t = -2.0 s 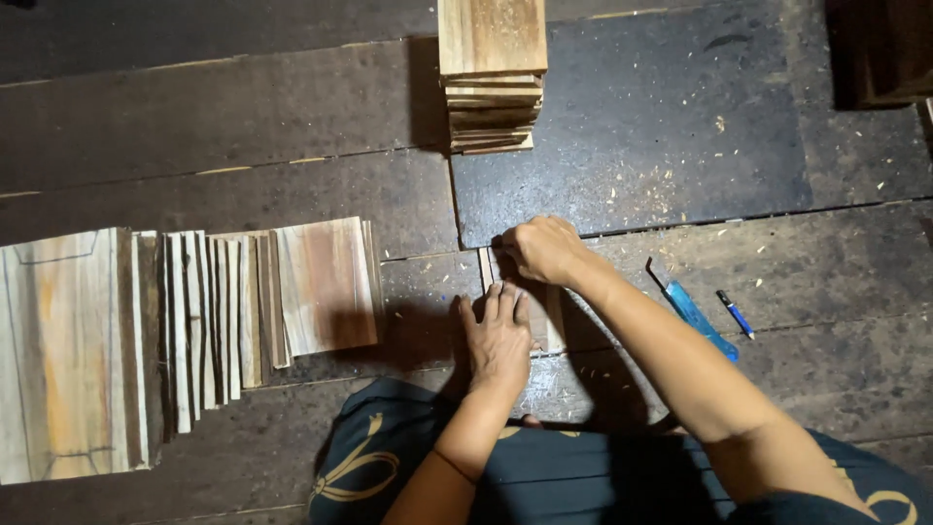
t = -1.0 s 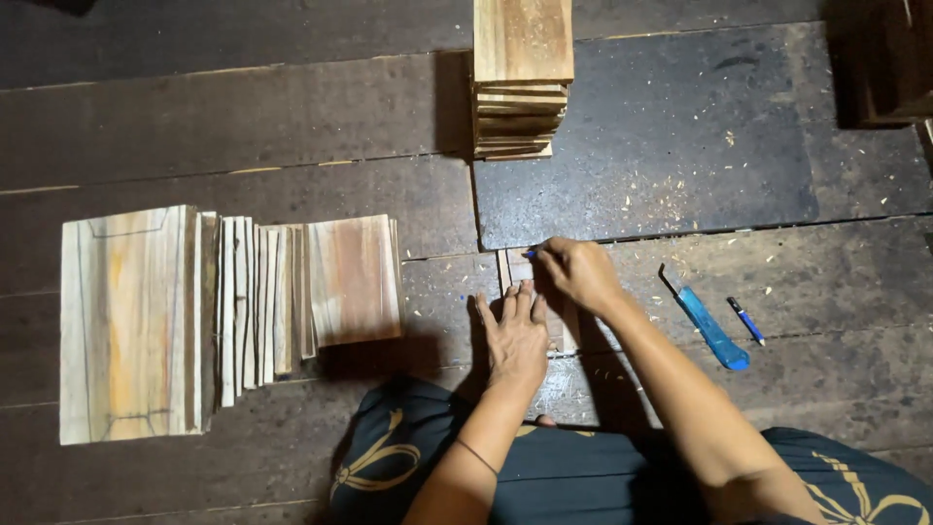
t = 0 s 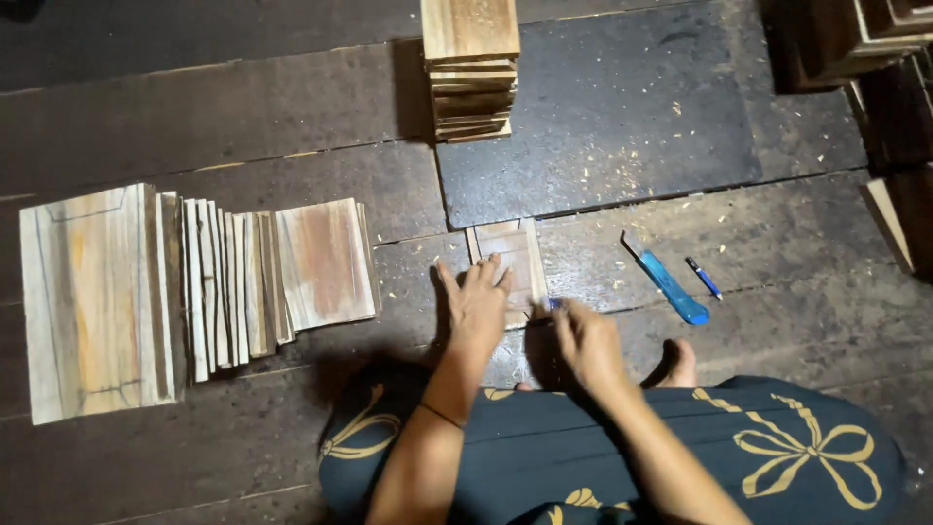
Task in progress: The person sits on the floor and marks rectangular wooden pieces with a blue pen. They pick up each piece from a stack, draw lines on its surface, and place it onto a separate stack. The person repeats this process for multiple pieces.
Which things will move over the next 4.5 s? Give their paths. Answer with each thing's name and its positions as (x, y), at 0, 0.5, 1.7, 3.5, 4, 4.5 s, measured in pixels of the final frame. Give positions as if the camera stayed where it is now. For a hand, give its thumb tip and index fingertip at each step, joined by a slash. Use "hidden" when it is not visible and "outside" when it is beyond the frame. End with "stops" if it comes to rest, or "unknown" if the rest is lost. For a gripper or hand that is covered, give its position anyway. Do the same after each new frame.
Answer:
short blue pen: (551, 305) (526, 328) hidden hidden (658, 355) (543, 281)
brown notched template: (506, 271) (510, 277) (512, 275) (530, 298) (530, 298) (523, 284)
rectangular wooden piece: (509, 274) (513, 281) (516, 280) (530, 299) (530, 299) (523, 287)
left hand: (509, 312)/(512, 277) (488, 313)/(508, 279) (501, 303)/(512, 276) (489, 319)/(449, 301) (476, 319)/(463, 292) (483, 328)/(469, 300)
right hand: (556, 316)/(555, 311) (525, 348)/(524, 329) (537, 351)/(538, 342) unknown

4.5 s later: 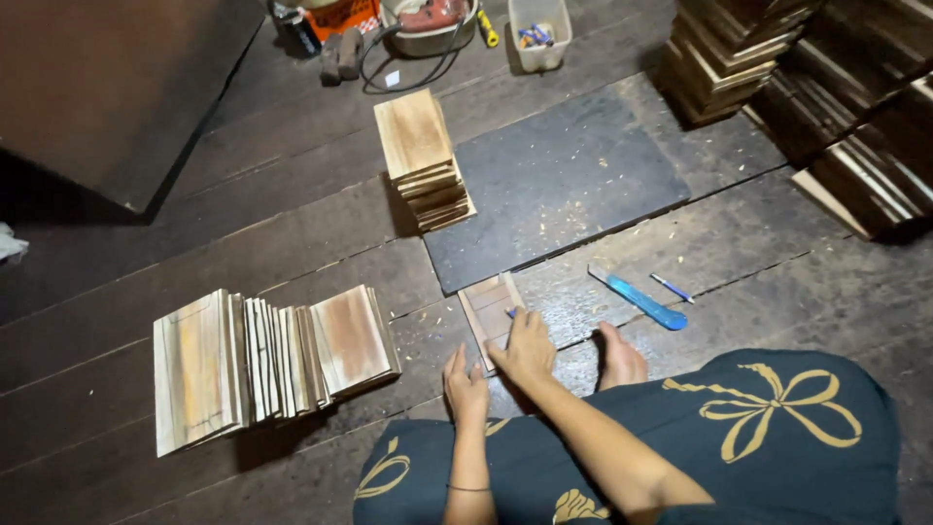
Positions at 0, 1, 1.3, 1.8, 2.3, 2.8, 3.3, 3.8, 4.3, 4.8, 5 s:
short blue pen: (512, 312) (592, 304) (591, 305) (586, 302) (583, 298) (582, 301) (583, 301) (585, 301) (560, 309) (551, 304) (548, 304)
brown notched template: (496, 318) (576, 293) (576, 294) (572, 285) (569, 277) (570, 277) (570, 277) (569, 278) (541, 279) stops
rectangular wooden piece: (497, 321) (414, 333) (357, 332) (350, 324) (349, 339) stops
rectangular wooden piece: (411, 133) (411, 133) (411, 133) (411, 133) (414, 126) (424, 197) (460, 269) (482, 289) (496, 333) (510, 331) (516, 328)
left hand: (477, 365)/(461, 344) (461, 362)/(374, 338) (396, 346)/(356, 327) (391, 320)/(348, 309) (461, 142)/(398, 97) (387, 224)/(415, 187) (447, 267)/(459, 261) (451, 306)/(456, 277) (475, 337)/(479, 323) (498, 345)/(488, 320) (493, 343)/(483, 335)
right hand: (488, 346)/(517, 311) (563, 320)/(601, 301) (562, 321)/(600, 301) (560, 315)/(599, 294) (557, 309)/(594, 287) (558, 312)/(595, 292) (557, 312)/(596, 291) (560, 314)/(595, 291) (546, 305)/(544, 309) (517, 306)/(523, 300) (512, 315)/(522, 306)

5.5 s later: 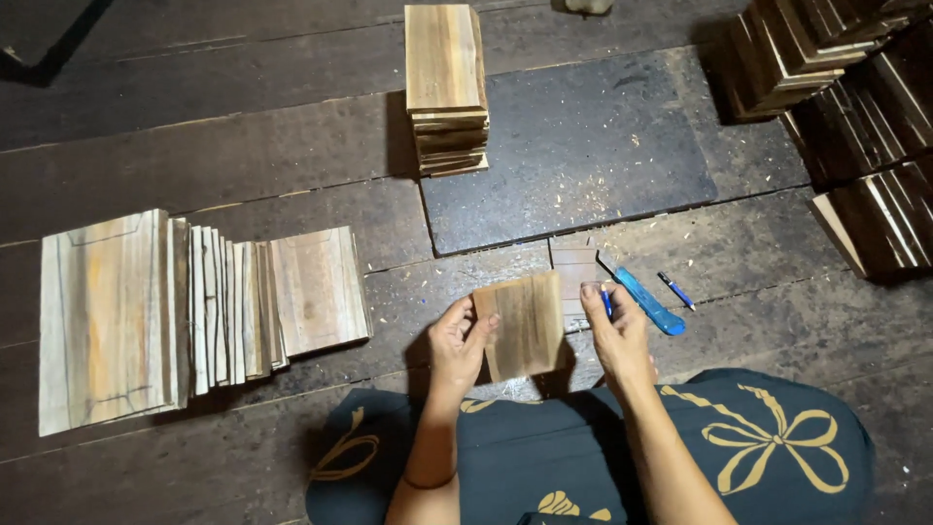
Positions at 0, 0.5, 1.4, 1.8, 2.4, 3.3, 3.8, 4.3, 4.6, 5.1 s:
short blue pen: (606, 302) (595, 303) (578, 305) (536, 325) (596, 298) (569, 307) (550, 315) (534, 328) (540, 328) (542, 330)
rectangular wooden piece: (519, 325) (539, 277) (504, 296) (501, 311) (513, 310) (500, 292) (499, 289) (481, 285) (484, 287) (483, 299)
left hand: (498, 314)/(490, 293) (487, 311)/(475, 282) (488, 317)/(469, 288) (490, 323)/(487, 305) (518, 381)/(505, 301) (490, 321)/(472, 285) (493, 303)/(477, 283) (466, 285)/(465, 271) (466, 283)/(464, 272) (464, 281)/(461, 295)
right hand: (586, 287)/(584, 291) (553, 320)/(566, 286) (544, 318)/(564, 290) (523, 345)/(536, 310) (578, 311)/(598, 293) (557, 312)/(570, 295) (533, 320)/(541, 301) (515, 329)/(523, 311) (519, 327)/(534, 305) (518, 332)/(529, 313)

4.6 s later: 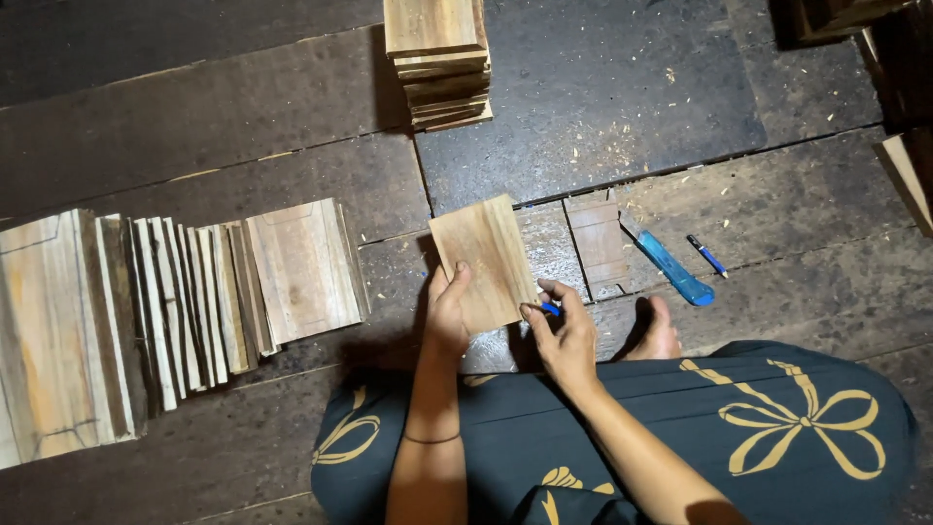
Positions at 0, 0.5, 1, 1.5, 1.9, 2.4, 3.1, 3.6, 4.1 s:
short blue pen: (548, 309) (551, 306) (606, 261) (612, 262) (620, 268) (544, 280) (530, 342) (504, 359) hidden
rectangular wooden piece: (485, 264) (486, 274) (493, 265) (501, 263) (496, 268) (496, 265) (493, 276) (506, 281) (499, 284)
left hand: (466, 260)/(463, 245) (464, 256)/(462, 270) (513, 324)/(474, 244) (523, 321)/(482, 259) (519, 316)/(475, 259) (503, 284)/(467, 257) (451, 277)/(484, 249) (469, 278)/(491, 267) (460, 279)/(471, 273)
right hand: (525, 309)/(542, 283) (525, 309)/(537, 287) (576, 277)/(617, 257) (582, 279)/(623, 259) (578, 282)/(625, 266) (516, 292)/(533, 278) (528, 340)/(528, 307) (508, 352)/(495, 314) (488, 364)/(491, 307)

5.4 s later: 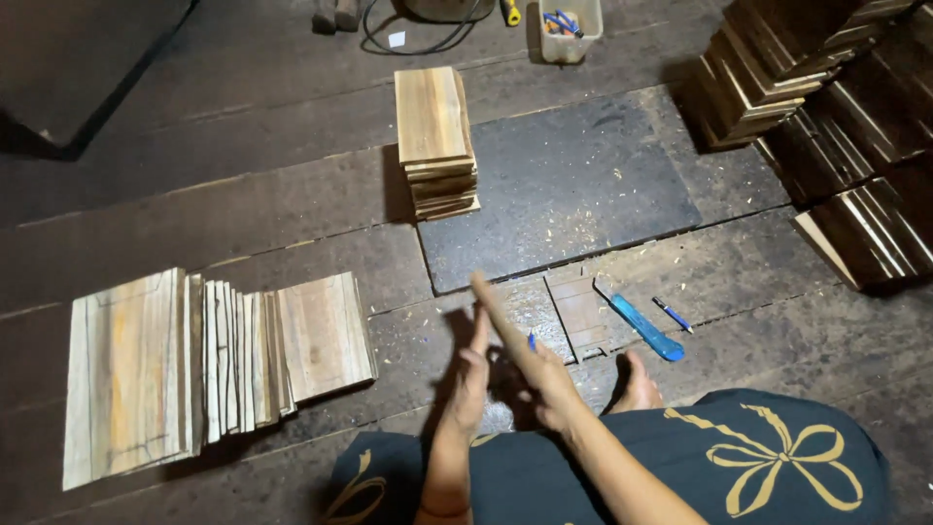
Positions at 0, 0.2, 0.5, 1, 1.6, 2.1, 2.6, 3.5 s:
short blue pen: (532, 343) hidden hidden hidden (533, 396) (554, 359) (599, 333) (588, 335)
rectangular wooden piece: (504, 327) (528, 315) (526, 322) (531, 324) (491, 335) (497, 339) (541, 345) (539, 339)
left hand: (470, 349)/(487, 307) (508, 382)/(457, 308) (559, 392)/(546, 319) (518, 361)/(509, 310) (474, 337)/(426, 305) (483, 342)/(453, 311) (514, 364)/(511, 375) (494, 370)/(507, 380)
right hand: (525, 332)/(502, 317) (529, 335)/(505, 330) (520, 361)/(521, 369) (522, 374)/(537, 384) (529, 368)/(525, 374) (523, 360)/(532, 350) (577, 325)/(583, 323) (571, 324)/(583, 319)

